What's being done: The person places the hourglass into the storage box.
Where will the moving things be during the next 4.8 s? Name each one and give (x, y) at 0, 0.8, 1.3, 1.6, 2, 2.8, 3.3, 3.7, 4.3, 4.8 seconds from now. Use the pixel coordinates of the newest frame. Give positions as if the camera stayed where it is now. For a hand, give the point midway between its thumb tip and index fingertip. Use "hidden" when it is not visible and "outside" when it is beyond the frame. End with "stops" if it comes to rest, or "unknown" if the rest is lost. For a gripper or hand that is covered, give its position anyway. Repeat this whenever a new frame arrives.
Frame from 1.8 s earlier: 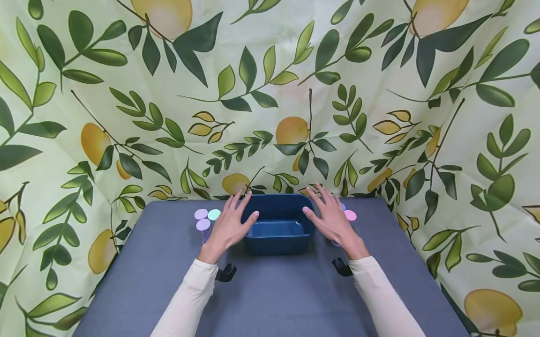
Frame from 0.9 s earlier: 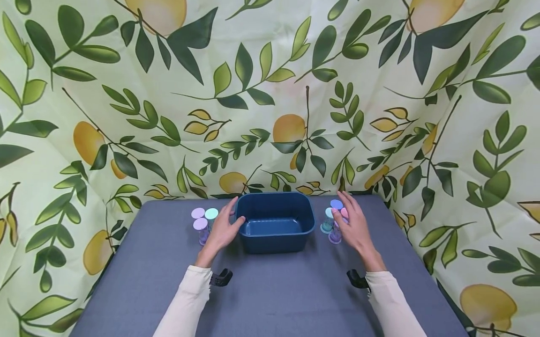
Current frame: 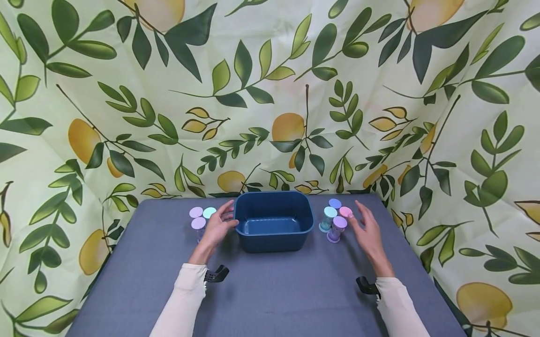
purple hourglass: (337, 229) (337, 229) (336, 229) (337, 230) (336, 231) (339, 225) (337, 218) (332, 207) (315, 198) (295, 194)
right hand: (357, 209) (348, 225) (344, 225) (344, 224) (345, 226) (348, 218) (345, 210) (340, 198) (322, 189) (301, 186)

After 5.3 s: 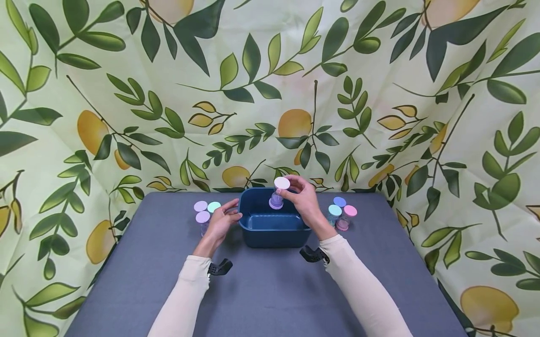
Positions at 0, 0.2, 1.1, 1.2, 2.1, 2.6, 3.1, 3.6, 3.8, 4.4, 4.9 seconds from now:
purple hourglass: (279, 193) (272, 195) (258, 201) (257, 202) (257, 206) (255, 209) stops
right hand: (282, 185) (275, 187) (259, 195) (258, 196) (257, 201) (258, 204) (258, 207) (257, 207) (257, 206) (264, 198) (270, 196)

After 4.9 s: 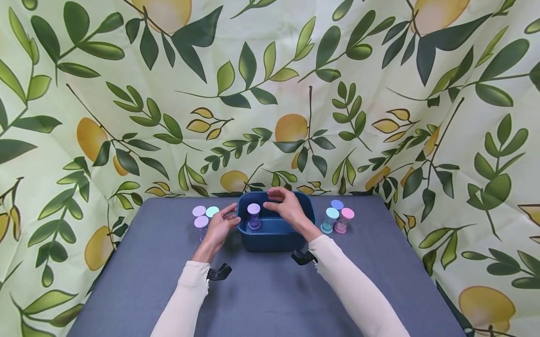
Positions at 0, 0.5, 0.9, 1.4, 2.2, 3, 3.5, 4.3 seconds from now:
right hand: (268, 199) (283, 198) (296, 199) (317, 198) (347, 202) (357, 210) (356, 213) (352, 214)

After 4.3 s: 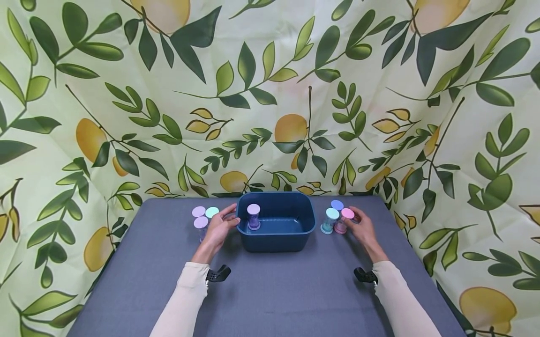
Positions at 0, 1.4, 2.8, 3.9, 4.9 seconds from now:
pink hourglass: (344, 221) (349, 217) (334, 201) (297, 202) (274, 204)
right hand: (352, 214) (360, 208) (342, 192) (301, 193) (275, 197)

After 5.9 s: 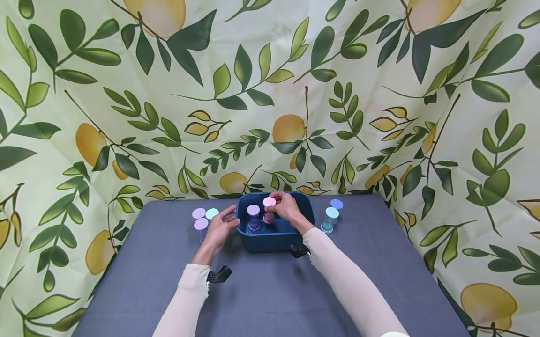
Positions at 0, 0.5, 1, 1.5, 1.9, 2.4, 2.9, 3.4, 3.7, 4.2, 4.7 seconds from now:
right hand: (270, 204) (269, 207) (269, 211) (269, 211) (272, 204) (276, 200) (283, 202) (302, 200) (315, 200) (334, 201) (344, 207)

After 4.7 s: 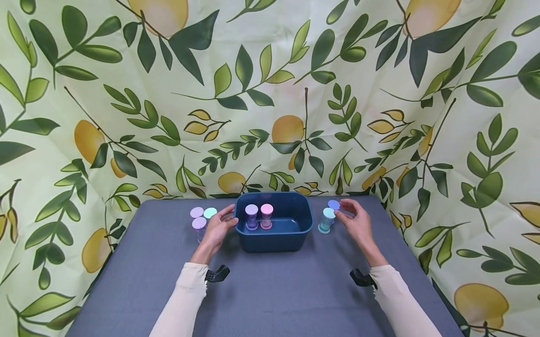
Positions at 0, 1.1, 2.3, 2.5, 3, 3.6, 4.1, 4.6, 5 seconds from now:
teal hourglass: (327, 221) (327, 221) (327, 223) (327, 223) (325, 217) (328, 208) (325, 201) (313, 200) (299, 201)
right hand: (342, 207) (334, 218) (335, 218) (336, 217) (335, 213) (338, 203) (334, 196) (322, 195) (305, 195)

